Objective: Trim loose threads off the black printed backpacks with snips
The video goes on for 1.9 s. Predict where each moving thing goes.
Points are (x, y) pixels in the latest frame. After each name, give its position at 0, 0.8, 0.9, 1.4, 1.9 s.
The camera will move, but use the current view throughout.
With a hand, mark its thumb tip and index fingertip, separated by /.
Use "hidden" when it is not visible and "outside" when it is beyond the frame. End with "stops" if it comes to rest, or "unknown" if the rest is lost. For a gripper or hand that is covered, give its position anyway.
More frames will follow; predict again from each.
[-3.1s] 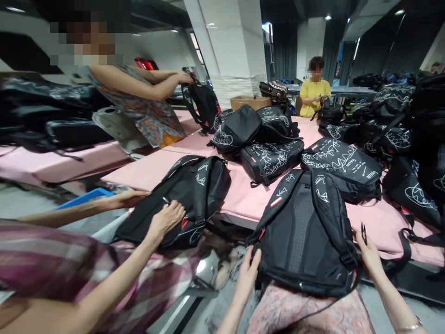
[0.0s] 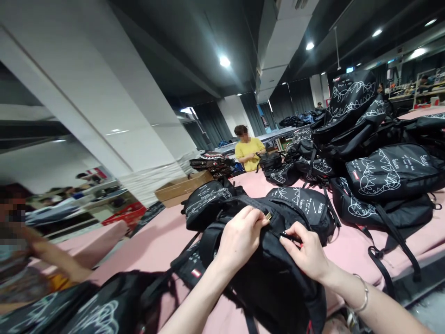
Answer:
black backpack with white scribble print: (271, 271) (261, 270) (264, 270) (251, 281) (238, 294)
black thread snips: (292, 238) (306, 246) (312, 217) (285, 246) (236, 265)
left hand: (264, 218)/(262, 225) (198, 248)/(203, 236) (206, 273)/(203, 253) (259, 284)/(213, 256) (202, 276)/(204, 264)
right hand: (284, 241)/(286, 241) (299, 244)/(302, 239) (303, 219)/(310, 216) (277, 256)/(276, 238) (243, 272)/(246, 267)

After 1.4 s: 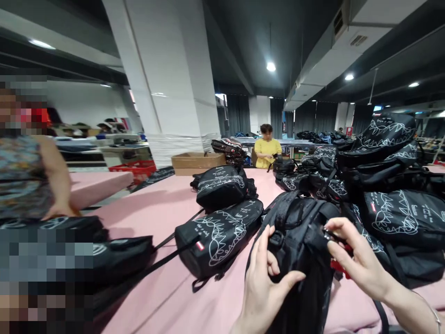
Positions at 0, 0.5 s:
black backpack with white scribble print: (298, 260) (281, 268)
black thread snips: (335, 239) (283, 242)
left hand: (297, 267)/(266, 227) (248, 242)/(250, 232)
right hand: (328, 245)/(325, 230) (292, 249)/(290, 248)

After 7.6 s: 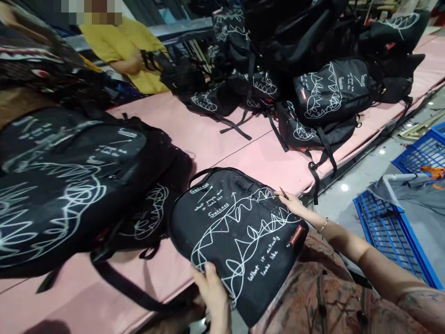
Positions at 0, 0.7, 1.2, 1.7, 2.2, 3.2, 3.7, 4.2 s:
black backpack with white scribble print: (238, 241) (235, 236) (235, 233) (234, 232) (238, 232) (242, 234) stops
black thread snips: (284, 194) (321, 234) (317, 237) (317, 232) (318, 232) (318, 222) (319, 218) (312, 218)
left hand: (206, 266)/(193, 259) (303, 223)/(302, 228) (303, 225)/(303, 227) (299, 221)/(300, 227) (281, 230)/(282, 216) (299, 222)/(302, 226) (282, 231)/(275, 221) (286, 245)/(286, 249)
right hand: (278, 196)/(275, 196) (320, 241)/(318, 238) (317, 241)/(319, 241) (309, 236)/(312, 235) (317, 237)/(314, 232) (314, 228)/(313, 225) (315, 225)/(314, 220) (310, 221)/(309, 221)

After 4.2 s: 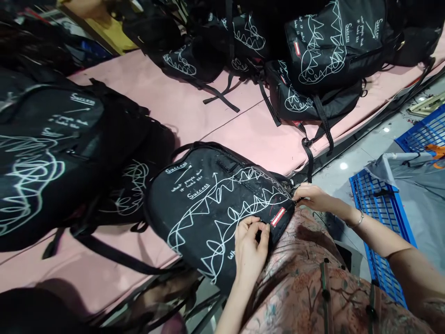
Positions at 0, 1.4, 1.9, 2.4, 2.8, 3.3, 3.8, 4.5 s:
black backpack with white scribble print: (219, 213) (211, 213) (208, 215) (205, 218) (201, 222) (196, 223) (202, 218) (202, 218)
black thread snips: (298, 199) (279, 215) (278, 218) (290, 232) (285, 235) (299, 200) (294, 193) (290, 197)
left hand: (266, 227)/(267, 230) (266, 226)/(266, 231) (265, 227)/(266, 233) (263, 228)/(265, 236) (263, 228)/(265, 232) (269, 240)/(276, 230) (265, 223)/(268, 224) (264, 223)/(268, 224)
right hand: (295, 203)/(295, 203) (287, 209)/(284, 213) (286, 215)/(283, 217) (288, 236)/(286, 228) (285, 237)/(286, 237) (299, 204)/(300, 199) (293, 204)/(293, 199) (287, 208)/(288, 203)

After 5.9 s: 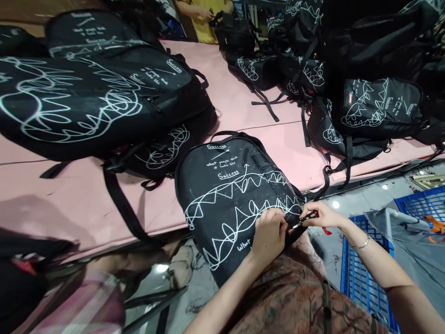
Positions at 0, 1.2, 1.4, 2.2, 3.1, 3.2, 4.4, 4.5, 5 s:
black backpack with white scribble print: (238, 204) hidden hidden (279, 169) (261, 180) (262, 181) (258, 183) stops
black thread snips: (308, 216) hidden hidden (260, 217) (251, 208) (247, 210) (235, 227) (236, 228) (240, 223)

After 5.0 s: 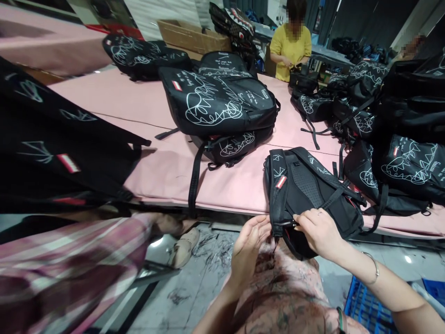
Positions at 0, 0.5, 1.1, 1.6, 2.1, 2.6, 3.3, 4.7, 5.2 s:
black backpack with white scribble print: (311, 197) (312, 195) (315, 199) (311, 196) (305, 203) (305, 201) (304, 198) (310, 197) (311, 199)
black thread snips: (289, 223) (290, 224) (295, 209) (267, 193) (277, 191) (271, 211) (273, 214) (266, 213) (283, 222)
right hand: (298, 226)/(294, 220) (294, 226)/(291, 222) (296, 215)/(294, 210) (265, 199)/(267, 198) (274, 196)/(273, 192) (279, 213)/(277, 211) (282, 213)/(277, 212) (259, 228)/(264, 229) (281, 227)/(281, 222)

